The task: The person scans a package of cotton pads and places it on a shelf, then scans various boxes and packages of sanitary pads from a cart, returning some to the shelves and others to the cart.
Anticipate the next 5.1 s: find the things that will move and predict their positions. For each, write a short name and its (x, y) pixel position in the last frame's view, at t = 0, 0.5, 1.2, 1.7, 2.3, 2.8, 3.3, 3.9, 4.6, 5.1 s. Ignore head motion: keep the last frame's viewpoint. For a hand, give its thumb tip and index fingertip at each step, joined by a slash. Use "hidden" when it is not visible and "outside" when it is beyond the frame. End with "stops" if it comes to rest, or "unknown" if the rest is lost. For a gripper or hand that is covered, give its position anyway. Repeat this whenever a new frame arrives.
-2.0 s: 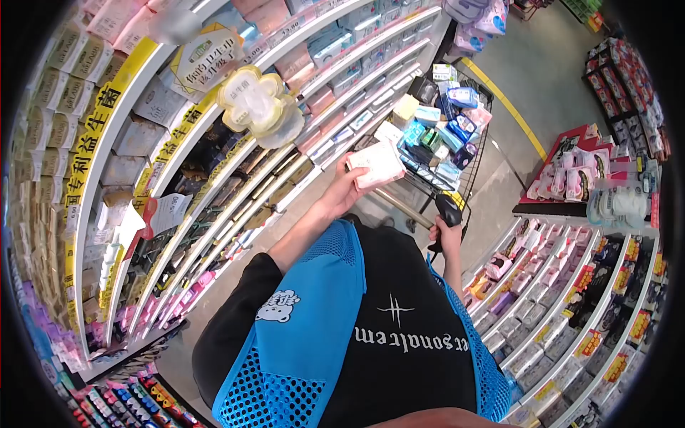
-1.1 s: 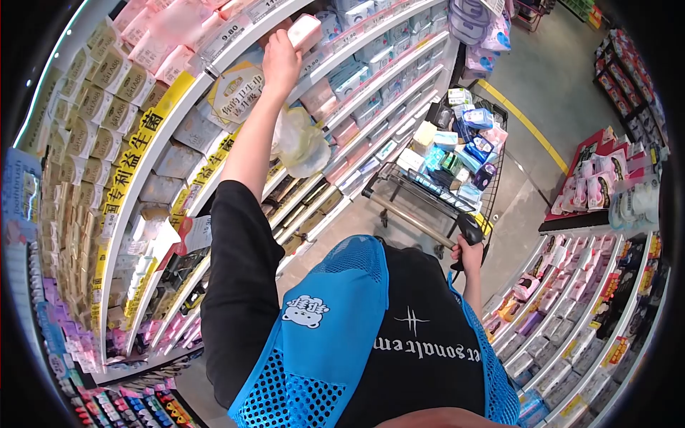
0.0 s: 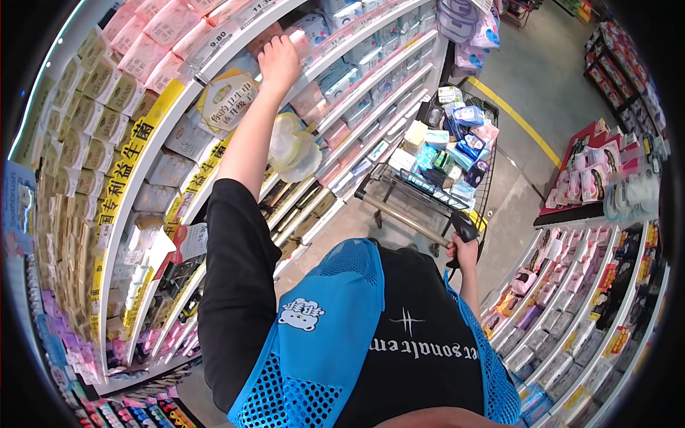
small pink pad package: (296, 45) (295, 43) (293, 55) (290, 56) (290, 57) (289, 57) (288, 57) stops
white ABC sanitary pad package: (402, 162) (402, 162) (402, 162) (402, 162) (402, 162) (402, 162) (402, 162) (402, 162) (402, 162) (419, 160)
black handheld barcode scanner: (463, 227) (463, 226) (464, 226) (464, 226) (464, 226) (464, 226) (464, 228) (459, 232) (454, 241) (454, 240)
left hand: (290, 54)/(284, 45) (304, 49)/(306, 38) (321, 67)/(307, 38) (323, 70)/(306, 51) (323, 71)/(306, 55) (323, 74)/(307, 55) (322, 77)/(309, 55) (324, 75)/(311, 49) (397, 163)/(409, 156) (408, 169)/(416, 149)
right hand: (454, 235)/(453, 236) (454, 234)/(454, 236) (455, 234)/(453, 236) (456, 234)/(454, 236) (455, 232)/(454, 234) (456, 233)/(453, 235) (456, 235)/(453, 237) (451, 241)/(449, 245) (445, 246)/(442, 249) (445, 247)/(441, 249)

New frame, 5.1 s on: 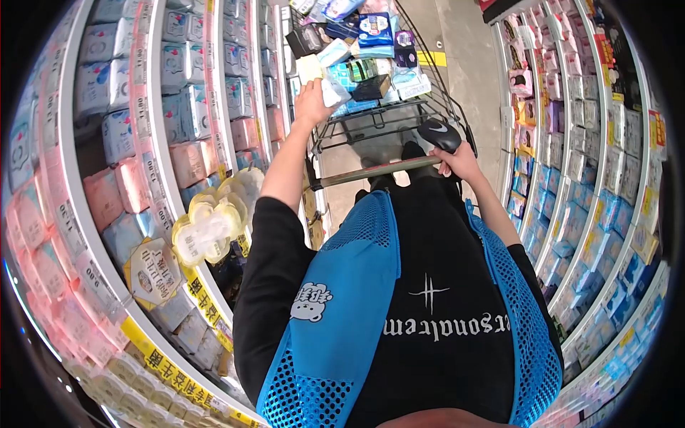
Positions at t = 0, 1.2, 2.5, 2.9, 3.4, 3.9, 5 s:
white ABC sanitary pad package: (333, 93) (385, 196) (254, 308) (248, 310) (252, 308) (255, 312) (254, 322)
black handheld barcode scanner: (439, 135) (440, 141) (409, 150) (397, 162) stops
left hand: (332, 107)/(320, 82) (365, 185)/(382, 163) (257, 281)/(227, 263) (250, 285)/(224, 270) stops
right hand: (435, 151)/(434, 154) (436, 155)/(435, 154) (414, 170)/(417, 161) (403, 180)/(411, 174) (404, 178)/(405, 170) (402, 177)/(408, 166) (402, 179)/(411, 175)

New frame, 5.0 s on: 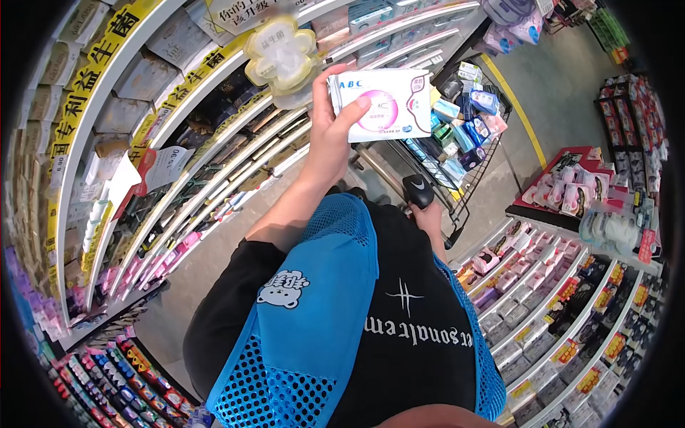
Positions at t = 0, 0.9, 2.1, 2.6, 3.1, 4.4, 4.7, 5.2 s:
white ABC sanitary pad package: (381, 105) (393, 152) (348, 165) (406, 188) (447, 219) (407, 223) (418, 215) (420, 216)
black handheld barcode scanner: (417, 192) (421, 195) (404, 175) (425, 175) (429, 172) (429, 179) stops
left hand: (364, 98)/(344, 68) (382, 146)/(372, 136) (324, 147)/(345, 148) (382, 162)/(407, 165) (429, 199)/(451, 202) (396, 216)/(430, 190) (426, 229)/(397, 195) (423, 223)/(386, 204)
right hand: (411, 203)/(415, 208) (408, 198)/(415, 199) (394, 188)/(405, 189) (419, 189)/(426, 187) (425, 196)/(429, 187) (432, 194)/(433, 183) stops

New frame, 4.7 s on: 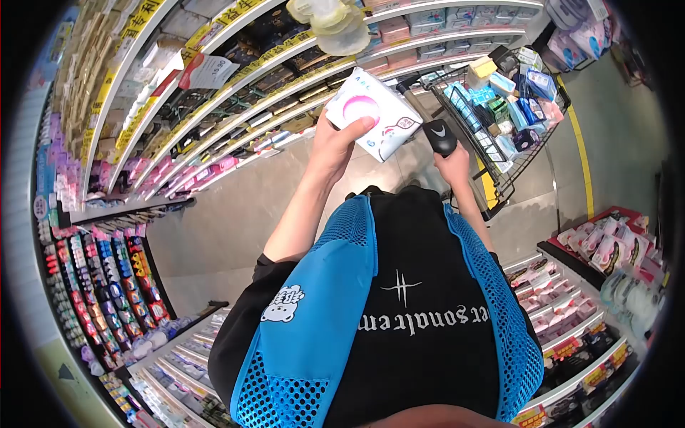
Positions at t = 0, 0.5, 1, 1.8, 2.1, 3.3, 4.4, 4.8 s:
white ABC sanitary pad package: (374, 113) (373, 112) (391, 93) (371, 96) (389, 131) (359, 117) (413, 140) (408, 145)
black handheld barcode scanner: (440, 137) (442, 139) (446, 137) (442, 135) (443, 135) (438, 124) (437, 118) (433, 119)
left hand: (373, 121)/(361, 94) (371, 115)/(341, 93) (382, 95)/(361, 90) (351, 100)/(340, 97) (365, 129)/(379, 128) (343, 120)/(354, 116) (396, 138)/(407, 139) (393, 146)/(402, 142)
right hand: (437, 152)/(443, 143) (439, 154)/(445, 147) (442, 152)/(448, 144) (438, 151)/(445, 141) (441, 151)/(448, 140) (433, 139)/(440, 137) (430, 130)/(438, 122) (427, 133)/(439, 126)

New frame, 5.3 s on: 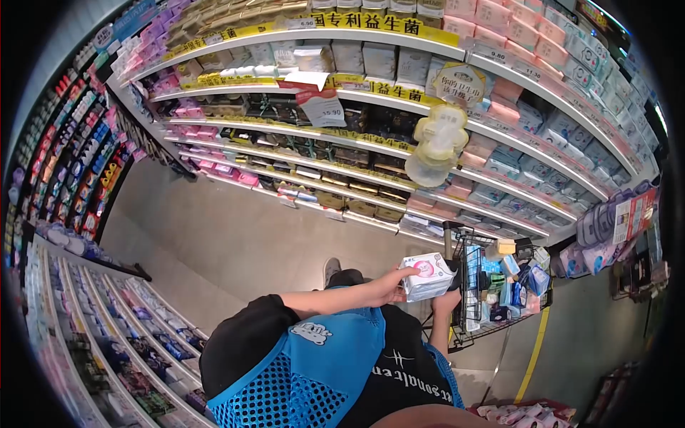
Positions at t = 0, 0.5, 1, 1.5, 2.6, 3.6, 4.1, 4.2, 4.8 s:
white ABC sanitary pad package: (427, 276) (427, 280) (429, 279) (434, 283) stops
left hand: (418, 271)/(414, 268) (418, 273)/(415, 271) (419, 272)/(418, 273) (425, 277)/(423, 277) (429, 279)/(427, 280) stops

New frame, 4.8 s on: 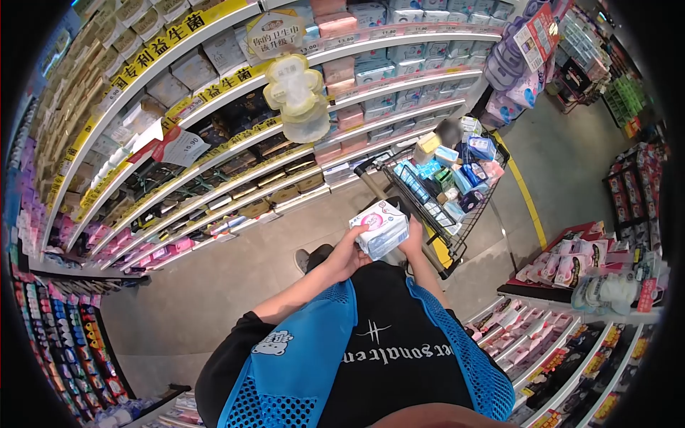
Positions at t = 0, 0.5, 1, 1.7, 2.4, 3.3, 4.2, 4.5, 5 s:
white ABC sanitary pad package: (380, 229) (376, 227) (323, 188) (336, 183) (334, 177) (400, 241) (459, 259) (444, 251) (407, 243)
black handheld barcode scanner: (398, 207) (398, 209) (394, 213) (395, 213) (395, 212) (415, 226) (452, 287) (459, 286) (440, 272)
left hand: (366, 226)/(373, 230) (364, 229)/(361, 223) (319, 202)/(298, 183) (329, 197)/(307, 172) (326, 191)/(306, 166) (389, 237)/(389, 238) (451, 256)/(453, 253) (441, 234)/(444, 239) (411, 224)/(416, 235)
right hand: (391, 222)/(399, 216) (392, 223)/(399, 215) (393, 226)/(403, 218) (392, 228)/(399, 219) (390, 227)/(398, 219) (405, 243)/(414, 229) (438, 294)/(448, 295) (444, 288)/(453, 293) (421, 261)/(435, 273)

